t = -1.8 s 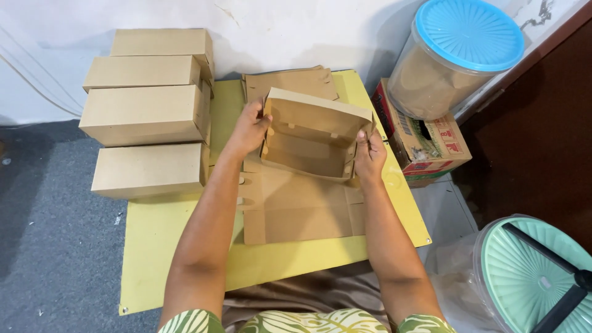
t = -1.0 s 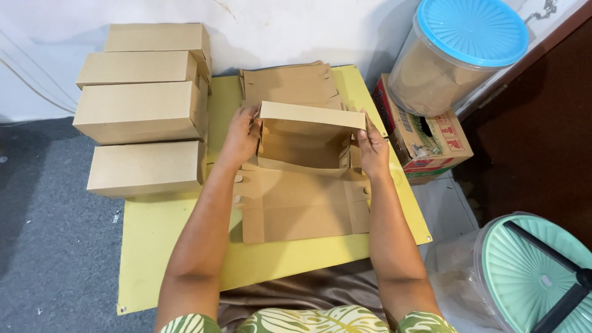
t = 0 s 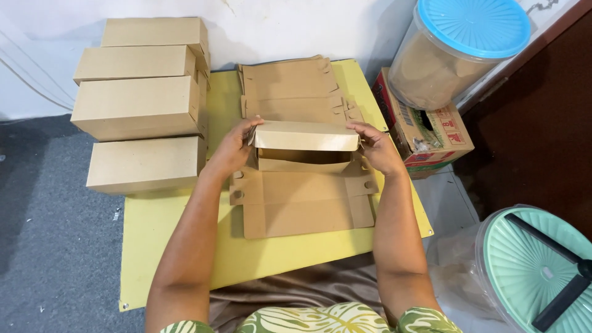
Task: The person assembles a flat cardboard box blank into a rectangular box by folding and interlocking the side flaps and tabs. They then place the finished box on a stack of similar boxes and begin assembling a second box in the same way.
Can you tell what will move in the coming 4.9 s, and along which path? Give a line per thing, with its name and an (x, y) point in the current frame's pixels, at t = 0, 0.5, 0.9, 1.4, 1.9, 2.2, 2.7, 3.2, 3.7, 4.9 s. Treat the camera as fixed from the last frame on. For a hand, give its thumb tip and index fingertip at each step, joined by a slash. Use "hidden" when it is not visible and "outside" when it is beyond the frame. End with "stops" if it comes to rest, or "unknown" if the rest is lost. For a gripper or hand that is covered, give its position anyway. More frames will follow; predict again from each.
folded brown cardboard box: (305, 145) (307, 145) (307, 144) (306, 145) (304, 133) (304, 133) (304, 130) (306, 136) (305, 140) (305, 128)
left hand: (247, 147)/(261, 123) (250, 148)/(263, 123) (251, 148)/(260, 124) (257, 176)/(270, 130) (265, 164)/(270, 124) (271, 147)/(269, 123) (274, 150)/(258, 120) (282, 152)/(256, 120) (282, 152)/(279, 134) (272, 133)/(261, 125)
right hand: (355, 149)/(350, 126) (351, 156)/(347, 122) (349, 152)/(347, 120) (351, 174)/(345, 126) (343, 157)/(343, 120) (342, 139)/(342, 122) (338, 136)/(341, 118) (338, 145)/(355, 111) (346, 129)/(340, 115) (337, 135)/(357, 107)

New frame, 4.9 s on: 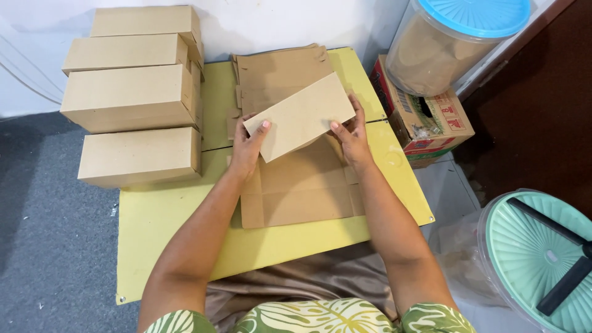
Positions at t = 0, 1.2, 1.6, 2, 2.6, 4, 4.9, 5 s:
left hand: (266, 122)/(255, 114) (279, 135)/(258, 102) (290, 144)/(288, 140) (289, 141)/(289, 141) (287, 141)/(288, 140) (268, 134)/(267, 130) (282, 131)/(280, 129) (282, 131)/(279, 129)
right hand: (333, 122)/(353, 94) (317, 137)/(318, 121) (311, 135)/(313, 127) (307, 136)/(308, 130) (323, 131)/(327, 125) (329, 124)/(333, 120) (311, 128)/(323, 124) (310, 128)/(322, 124)

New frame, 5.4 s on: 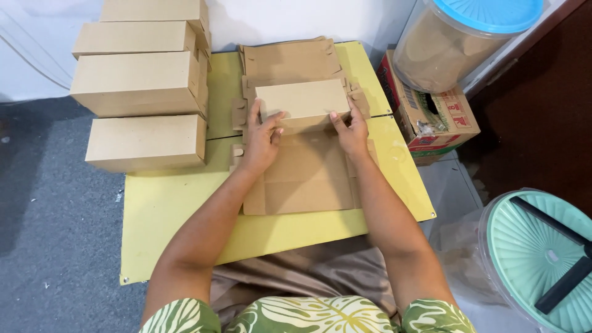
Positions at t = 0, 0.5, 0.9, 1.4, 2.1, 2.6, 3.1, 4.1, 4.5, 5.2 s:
folded brown cardboard box: (302, 104) (243, 127) (130, 136) (127, 121) stops
flat cardboard box blank with tabs: (302, 148) (302, 148) (302, 148) (302, 148) (302, 148) (303, 136) (302, 115) (298, 101) (302, 109) (313, 87)
left hand: (280, 131)/(284, 115) (228, 164)/(213, 144) (87, 158)/(65, 147) (109, 144)/(64, 149) (154, 160)/(108, 155) (296, 186)/(300, 173) (311, 187)/(306, 162) (290, 147)/(298, 133) (309, 160)/(316, 149) (287, 160)/(292, 145)
right hand: (331, 108)/(346, 93) (304, 139)/(306, 113) (201, 166)/(204, 120) (188, 156)/(196, 128) (237, 144)/(242, 117) (354, 127)/(363, 115) (360, 127)/(374, 110) (357, 125)/(374, 104) (359, 133)/(375, 92) (357, 129)/(377, 92)

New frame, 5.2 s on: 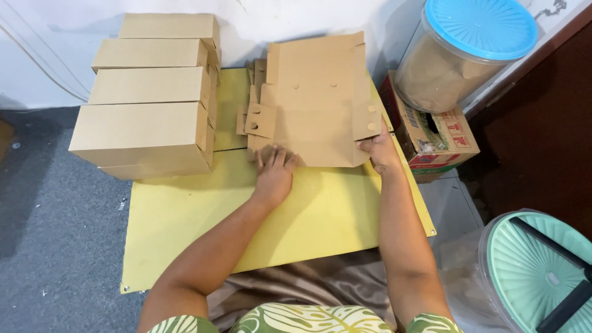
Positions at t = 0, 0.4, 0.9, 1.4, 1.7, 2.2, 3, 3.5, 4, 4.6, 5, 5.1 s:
flat cardboard box blank with tabs: (316, 105) (315, 102) (320, 101) (304, 99) (305, 103) (303, 104) (297, 111) stops
left hand: (289, 173)/(294, 159) (291, 167)/(276, 141) (284, 155)/(278, 148) (267, 138)/(260, 136) (272, 141)/(262, 138) (268, 139)/(234, 130) (277, 150)/(268, 129) (279, 151)/(270, 152) (277, 160)/(280, 153) (279, 149)/(253, 123) (299, 165)/(284, 147) (298, 163)/(284, 147)
right hand: (358, 146)/(378, 110) (361, 128)/(368, 101) (392, 109)/(379, 117) (342, 135)/(347, 115) (347, 129)/(347, 129) (344, 134)/(344, 133) (342, 148)/(340, 141) (342, 141)/(345, 140) (365, 140)/(357, 131) (340, 136)/(346, 113) (327, 154)/(333, 138) (325, 154)/(331, 137)

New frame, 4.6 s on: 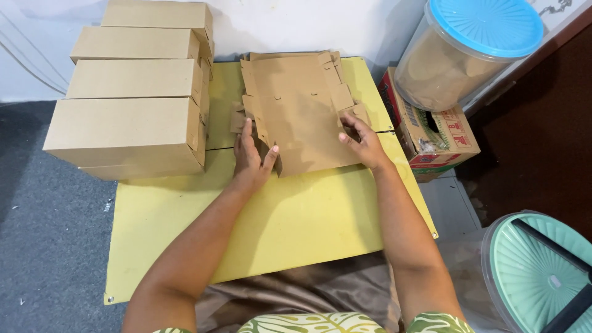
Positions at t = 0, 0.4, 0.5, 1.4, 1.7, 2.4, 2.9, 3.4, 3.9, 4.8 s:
flat cardboard box blank with tabs: (299, 112) (296, 110) (296, 110) (297, 113) (298, 114) (299, 123) (307, 120) (344, 92) (320, 102) (315, 98)
left hand: (275, 150)/(247, 121) (296, 166)/(280, 146) (295, 164)/(280, 147) (293, 158)/(272, 146) (292, 156)/(270, 146) (286, 177)/(276, 162) (264, 162)/(270, 149) (282, 158)/(279, 136) (260, 148)/(261, 144) (314, 160)/(306, 139)
right hand: (340, 135)/(346, 111) (325, 155)/(331, 137) (324, 154)/(329, 136) (316, 151)/(334, 140) (325, 146)/(339, 146) (328, 151)/(342, 136) (341, 133)/(359, 126) (335, 132)/(338, 128) (341, 141)/(341, 143) (338, 137)/(339, 146)

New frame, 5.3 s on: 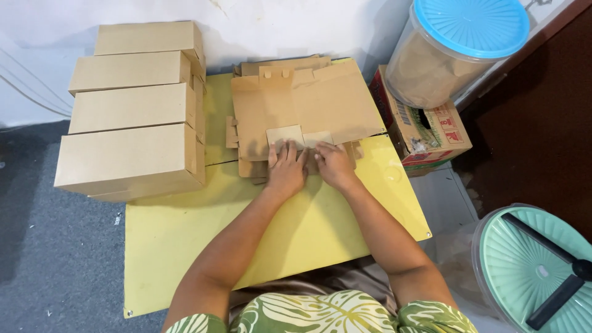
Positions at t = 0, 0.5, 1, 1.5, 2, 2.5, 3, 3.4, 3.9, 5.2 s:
flat cardboard box blank with tabs: (305, 107) (304, 110) (294, 114) (292, 113) (292, 115) (297, 116) (324, 88) (303, 109) (290, 116) (282, 118)
left hand: (308, 168)/(306, 149) (307, 170)/(307, 149) (300, 166)/(293, 156) (314, 170)/(319, 152) (316, 169)/(319, 155) (314, 172)/(320, 157) (314, 172)/(319, 146) (311, 170)/(313, 144) (273, 182)/(265, 176) (309, 193)/(305, 167)
right hand: (315, 155)/(314, 149) (317, 164)/(311, 148) (341, 170)/(334, 150) (336, 150)/(343, 129) (337, 150)/(345, 126) (373, 120)/(369, 124) (379, 128)/(380, 127) (325, 159)/(319, 169) (351, 152)/(362, 116) (310, 166)/(316, 128)

